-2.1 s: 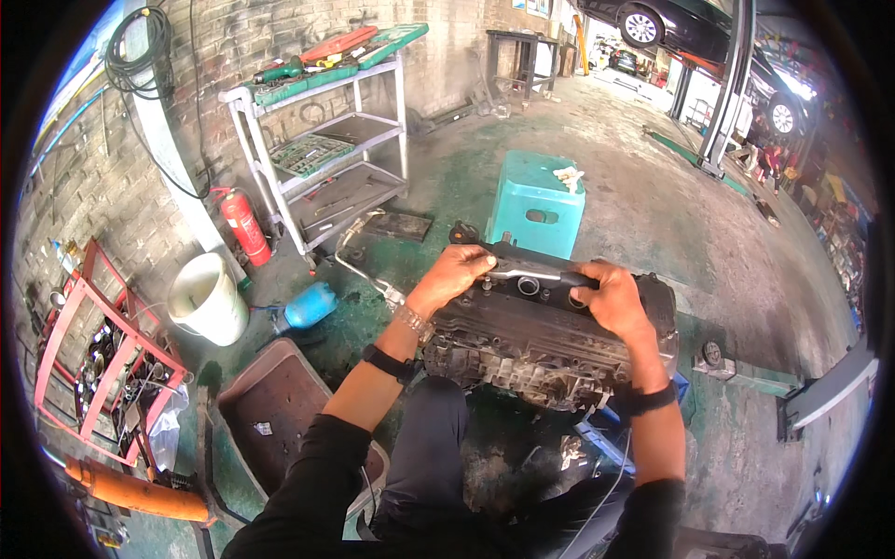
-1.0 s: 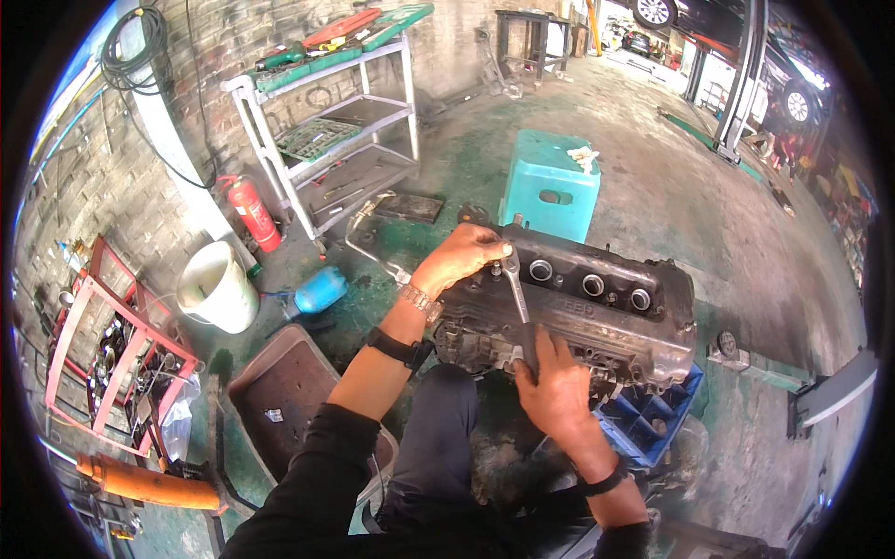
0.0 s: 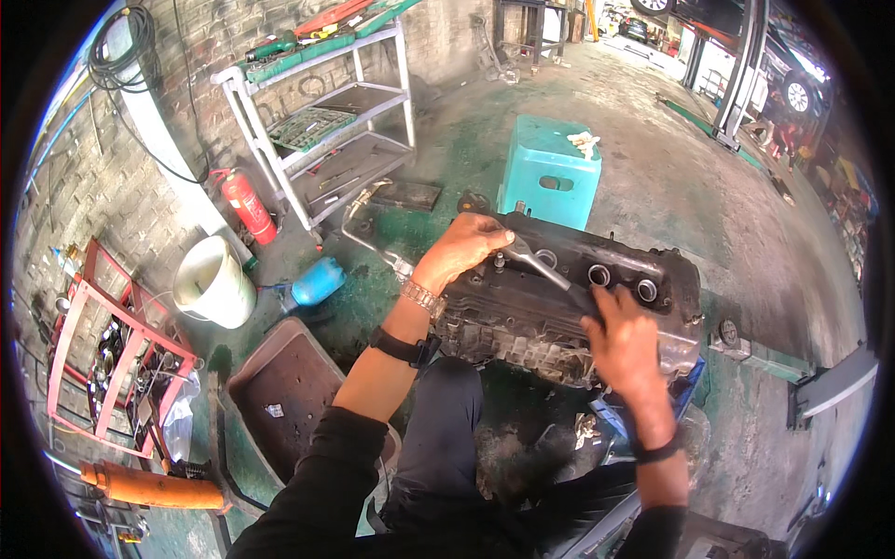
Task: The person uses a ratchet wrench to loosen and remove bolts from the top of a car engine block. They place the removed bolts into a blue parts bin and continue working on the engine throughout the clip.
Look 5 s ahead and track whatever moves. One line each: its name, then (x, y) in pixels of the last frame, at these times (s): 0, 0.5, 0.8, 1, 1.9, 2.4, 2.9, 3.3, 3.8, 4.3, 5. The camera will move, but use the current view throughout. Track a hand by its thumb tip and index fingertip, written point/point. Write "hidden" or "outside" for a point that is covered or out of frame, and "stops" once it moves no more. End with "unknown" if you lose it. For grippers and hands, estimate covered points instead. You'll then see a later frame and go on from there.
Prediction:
ratchet wrench with black grip: (554, 277) (569, 256) (572, 245) (573, 264) (580, 242) (549, 294) (562, 245) (554, 268) (572, 246) (579, 269) (575, 268)
left hand: (510, 235)/(506, 244) (523, 234)/(516, 237) (530, 232)/(520, 241) (530, 233)/(522, 243) (532, 232)/(522, 240) (534, 235)/(522, 242) (519, 232)/(512, 238) (517, 233)/(511, 245) (499, 224)/(507, 237) (505, 258)/(501, 250) (493, 259)/(497, 246)
right hand: (589, 323)/(600, 288) (625, 283)/(624, 252) (626, 263)/(620, 233) (620, 308)/(621, 275) (630, 256)/(626, 230) (556, 364)/(566, 322) (612, 259)/(611, 233) (582, 297)/(588, 271) (600, 281)/(604, 257) (599, 303)/(605, 275) (596, 303)/(604, 280)

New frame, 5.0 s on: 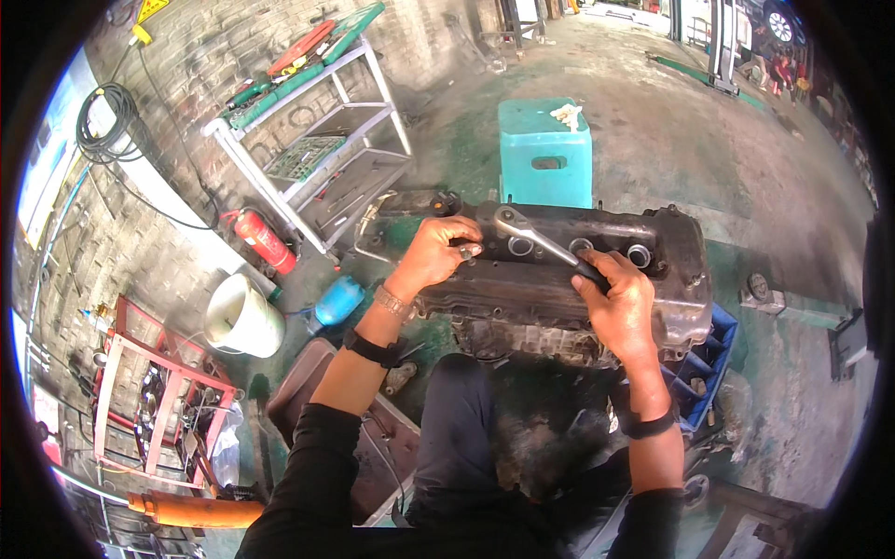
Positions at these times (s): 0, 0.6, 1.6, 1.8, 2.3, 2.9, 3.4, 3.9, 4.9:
ratchet wrench with black grip: (554, 247) (554, 246) (578, 233) (568, 230) (541, 238) (532, 235) (526, 219) (522, 209) (513, 269)
left hand: (477, 253)/(478, 239) (482, 251)/(481, 242) (488, 247)/(492, 241) (486, 240)/(491, 235) (476, 223)/(484, 222) (481, 228)/(484, 223) (480, 230)/(483, 220) (479, 231)/(487, 214) (477, 228)/(491, 221)
right hand: (583, 280)/(587, 254) (581, 281)/(584, 252) (609, 251)/(595, 259) (598, 259)/(590, 255) (572, 262)/(572, 240) (571, 254)/(565, 230) (566, 222)/(556, 205) (554, 205)/(540, 193) (525, 315)/(523, 276)

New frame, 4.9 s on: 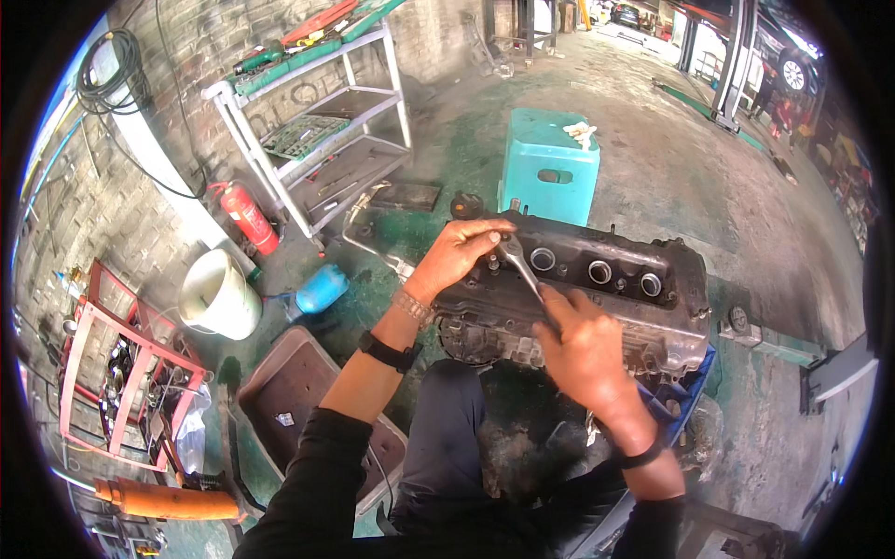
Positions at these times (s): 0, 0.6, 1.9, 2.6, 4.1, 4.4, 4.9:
ratchet wrench with black grip: (533, 282) (549, 278) (532, 296) (548, 284) (560, 257) (552, 260) (550, 251)
left hand: (499, 236)/(511, 230) (501, 237)/(507, 231) (504, 236)/(506, 243) (504, 237)/(508, 246) (501, 229)/(508, 239) (506, 246)/(512, 223) (524, 237)/(522, 214)
right hand: (543, 330)/(546, 291) (573, 322)/(566, 279) (543, 349)/(554, 303) (567, 332)/(577, 295) (580, 288)/(584, 265) (571, 284)/(574, 264) (570, 282)/(577, 260)

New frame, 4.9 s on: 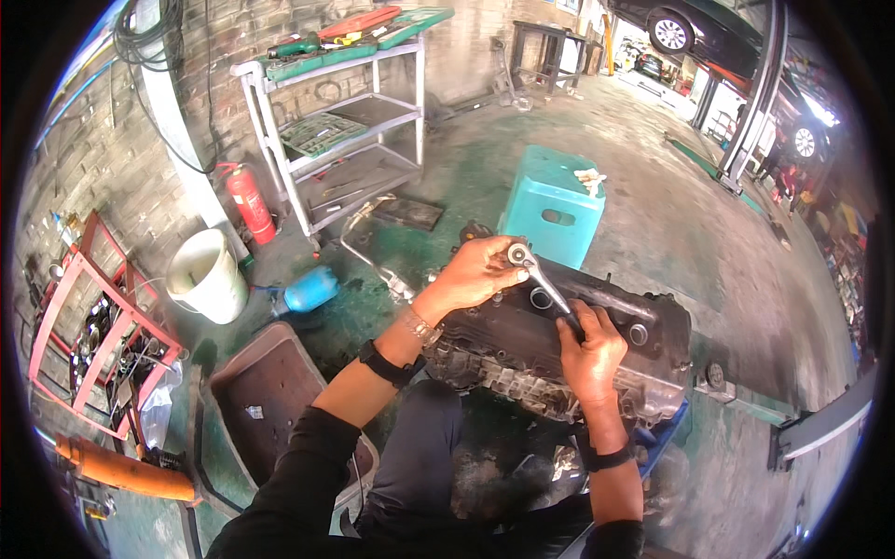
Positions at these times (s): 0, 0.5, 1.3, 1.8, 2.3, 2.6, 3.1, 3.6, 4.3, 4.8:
left hand: (527, 273)/(529, 251) (528, 268)/(527, 247) (538, 260)/(528, 241) (538, 249)/(527, 245) (539, 251)/(532, 240) (535, 253)/(530, 242) (541, 259)/(541, 238) (506, 232)/(510, 236) (509, 270)/(513, 267) (509, 275)/(509, 271)
right hand: (564, 322)/(574, 303) (561, 322)/(572, 301) (562, 320)/(575, 299) (563, 319)/(576, 298) (564, 319)/(576, 298) (560, 317)/(573, 299) (563, 316)/(575, 298) (564, 320)/(570, 306) (577, 316)/(580, 294) (578, 288)/(574, 269)

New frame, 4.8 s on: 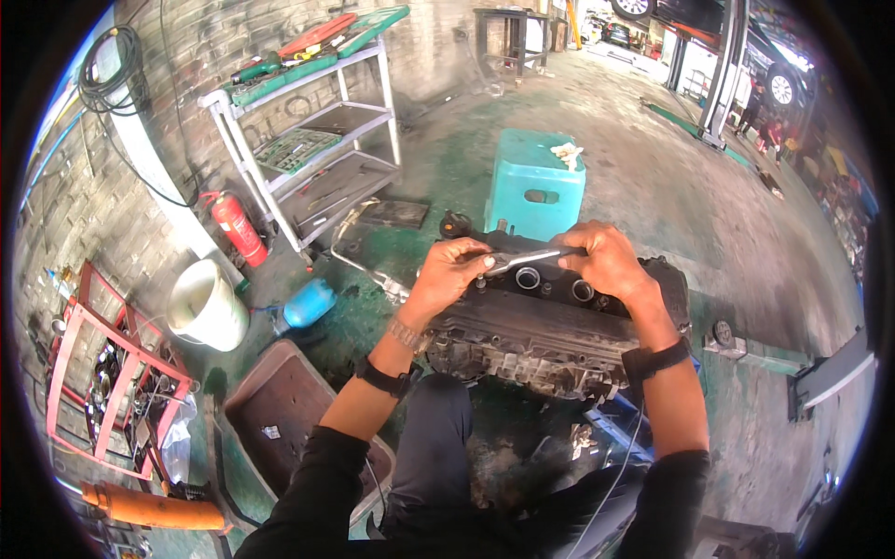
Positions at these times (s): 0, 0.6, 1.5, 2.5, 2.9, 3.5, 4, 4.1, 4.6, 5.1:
ratchet wrench with black grip: (540, 254) (539, 265) (534, 253) (540, 279) (532, 292) (494, 313) (523, 263) (527, 272) (529, 272) (496, 312)
left hand: (493, 261)/(493, 256) (495, 258)/(493, 257) (494, 253)/(492, 256) (494, 254)/(489, 260) (486, 251)/(476, 259) (478, 254)/(473, 262) stops
right hand: (564, 264)/(558, 246) (571, 270)/(567, 255) (578, 257)/(571, 237) (586, 310)/(590, 284) (571, 334)/(575, 302) (501, 380)/(525, 335) (569, 275)/(573, 249) (568, 293)/(576, 268) (575, 297)/(582, 277) (505, 377)/(521, 340)

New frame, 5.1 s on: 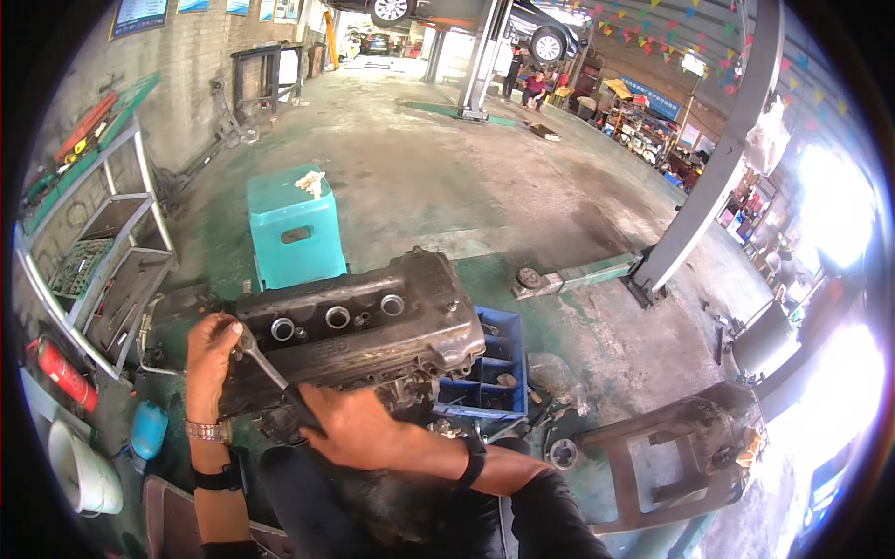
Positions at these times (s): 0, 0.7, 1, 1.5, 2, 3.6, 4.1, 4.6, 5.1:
ratchet wrench with black grip: (273, 373) (275, 374) (282, 316) (283, 363) (282, 369) (310, 327) (313, 328) (301, 327) (287, 319)
left hand: (237, 324)/(238, 327) (240, 325)/(240, 330) (238, 318)/(241, 325) (237, 321)/(240, 324) (243, 339)/(241, 317) (256, 343)/(247, 338) (255, 342)/(250, 335) (248, 337)/(250, 329) (232, 320)/(242, 315)
right hand: (310, 429)/(304, 390) (307, 431)/(310, 392) (325, 315)/(325, 289) (317, 403)/(317, 373) (312, 420)/(317, 391) (342, 349)/(337, 324) (348, 350)/(343, 325) (336, 346)/(327, 323) (323, 329)/(309, 309)

